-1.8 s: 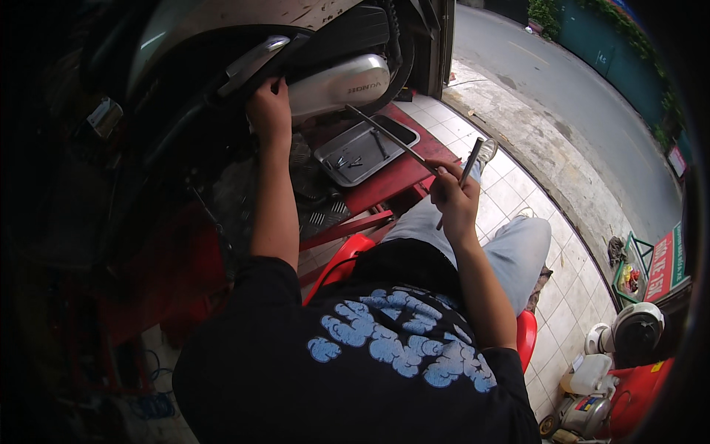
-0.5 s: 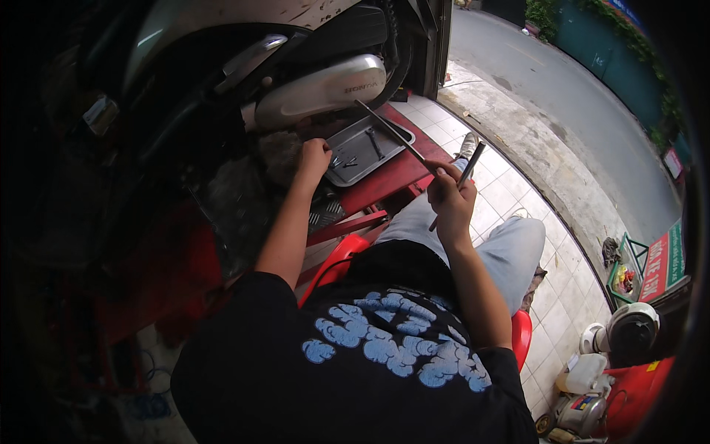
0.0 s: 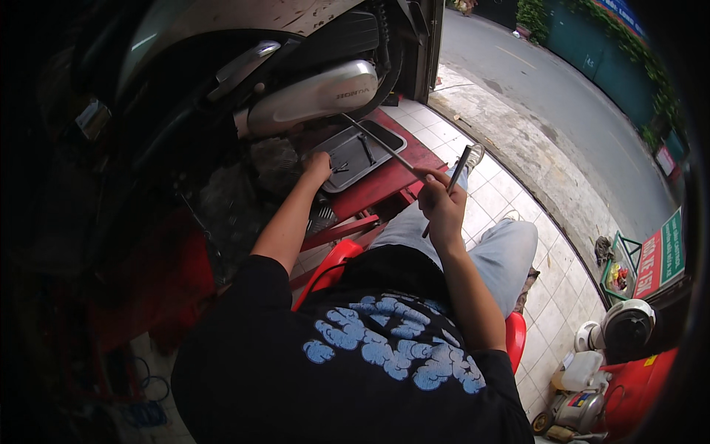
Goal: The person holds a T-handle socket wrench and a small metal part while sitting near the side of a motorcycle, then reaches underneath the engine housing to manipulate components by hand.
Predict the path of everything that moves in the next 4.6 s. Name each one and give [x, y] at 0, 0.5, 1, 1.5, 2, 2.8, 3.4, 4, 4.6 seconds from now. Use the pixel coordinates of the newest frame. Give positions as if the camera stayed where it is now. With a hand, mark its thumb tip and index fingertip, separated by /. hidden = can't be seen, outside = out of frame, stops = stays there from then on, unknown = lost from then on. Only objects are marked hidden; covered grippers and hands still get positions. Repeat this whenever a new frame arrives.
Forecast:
small metal bolt: hidden [313, 98] [308, 78] [312, 76] [313, 76] [318, 81] [311, 80] hidden hidden
left hand: [332, 171]/[329, 164] [331, 91]/[328, 85] [319, 71]/[314, 72] [322, 69]/[315, 73] [322, 69]/[313, 74] [324, 76]/[319, 74] [317, 74]/[313, 76] [325, 75]/[320, 72] [332, 100]/[328, 90]

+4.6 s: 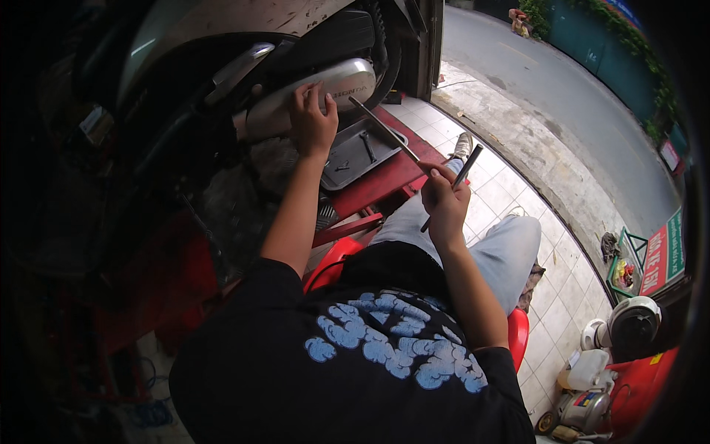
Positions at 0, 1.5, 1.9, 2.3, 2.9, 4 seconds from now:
T-handle socket wrench: [404, 147] [423, 135] [417, 138] [425, 116] [427, 104] [424, 106]
left hand: [329, 98]/[324, 88] [379, 67]/[377, 67] [383, 69]/[378, 66] [383, 66]/[378, 62] [378, 69]/[375, 65] [371, 69]/[370, 67]
right hand: [436, 172]/[421, 167] [451, 171]/[439, 163] [445, 173]/[432, 167] [449, 138]/[436, 133] [447, 132]/[435, 127] [454, 131]/[441, 128]

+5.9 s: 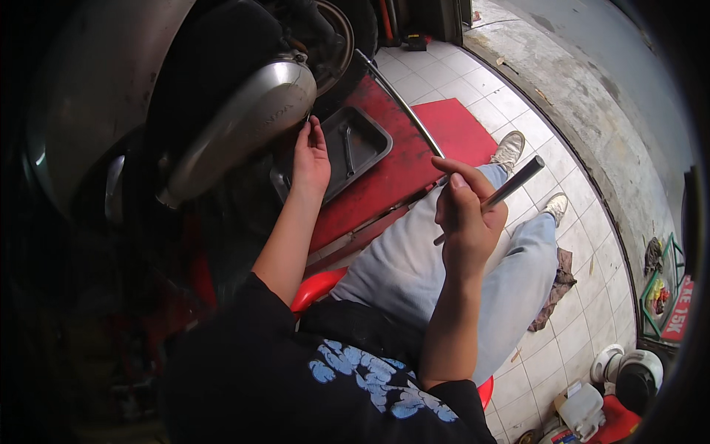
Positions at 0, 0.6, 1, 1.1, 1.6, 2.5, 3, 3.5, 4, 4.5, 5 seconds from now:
T-handle socket wrench: [417, 121] [410, 123] [405, 128] [401, 133] [372, 158] [329, 211] [332, 206] [336, 209] [334, 206] [336, 209] [346, 209]
small metal bolt: hidden hidden hidden hidden hidden [293, 186] [293, 186] [293, 186] [293, 186] [301, 177] [307, 170]
left hand: [308, 126]/[309, 122] [320, 120]/[317, 119] [324, 110]/[319, 112] [321, 109]/[318, 111] [329, 153]/[325, 152] [274, 163]/[265, 143] [284, 164]/[276, 147] [280, 163]/[278, 145] [276, 167]/[274, 146] [274, 167]/[272, 144] [300, 170]/[297, 161]
right hand: [459, 178]/[438, 163] [454, 177]/[433, 164] [448, 185]/[427, 170] [446, 188]/[424, 174] [428, 209]/[407, 192] [405, 284]/[387, 248] [407, 278]/[389, 243] [412, 278]/[394, 246] [404, 272]/[391, 235] [405, 270]/[390, 238] [417, 269]/[399, 241]

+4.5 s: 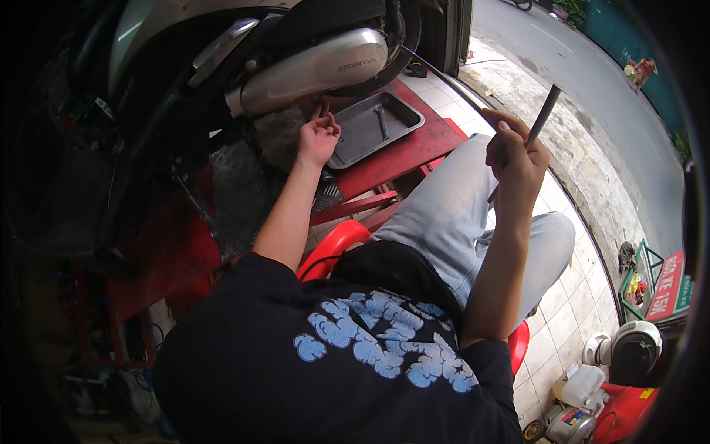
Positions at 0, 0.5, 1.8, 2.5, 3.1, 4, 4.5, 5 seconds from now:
small metal bolt: [337, 141] [338, 141] [320, 117] [322, 114] [324, 114] [324, 107] [324, 109] [326, 101]
left hand: [324, 120]/[322, 102] [331, 140]/[329, 132] [320, 120]/[318, 118] [320, 117]/[323, 113] [322, 115]/[323, 112] [327, 111]/[325, 108] [325, 112]/[322, 106] [331, 104]/[332, 100]

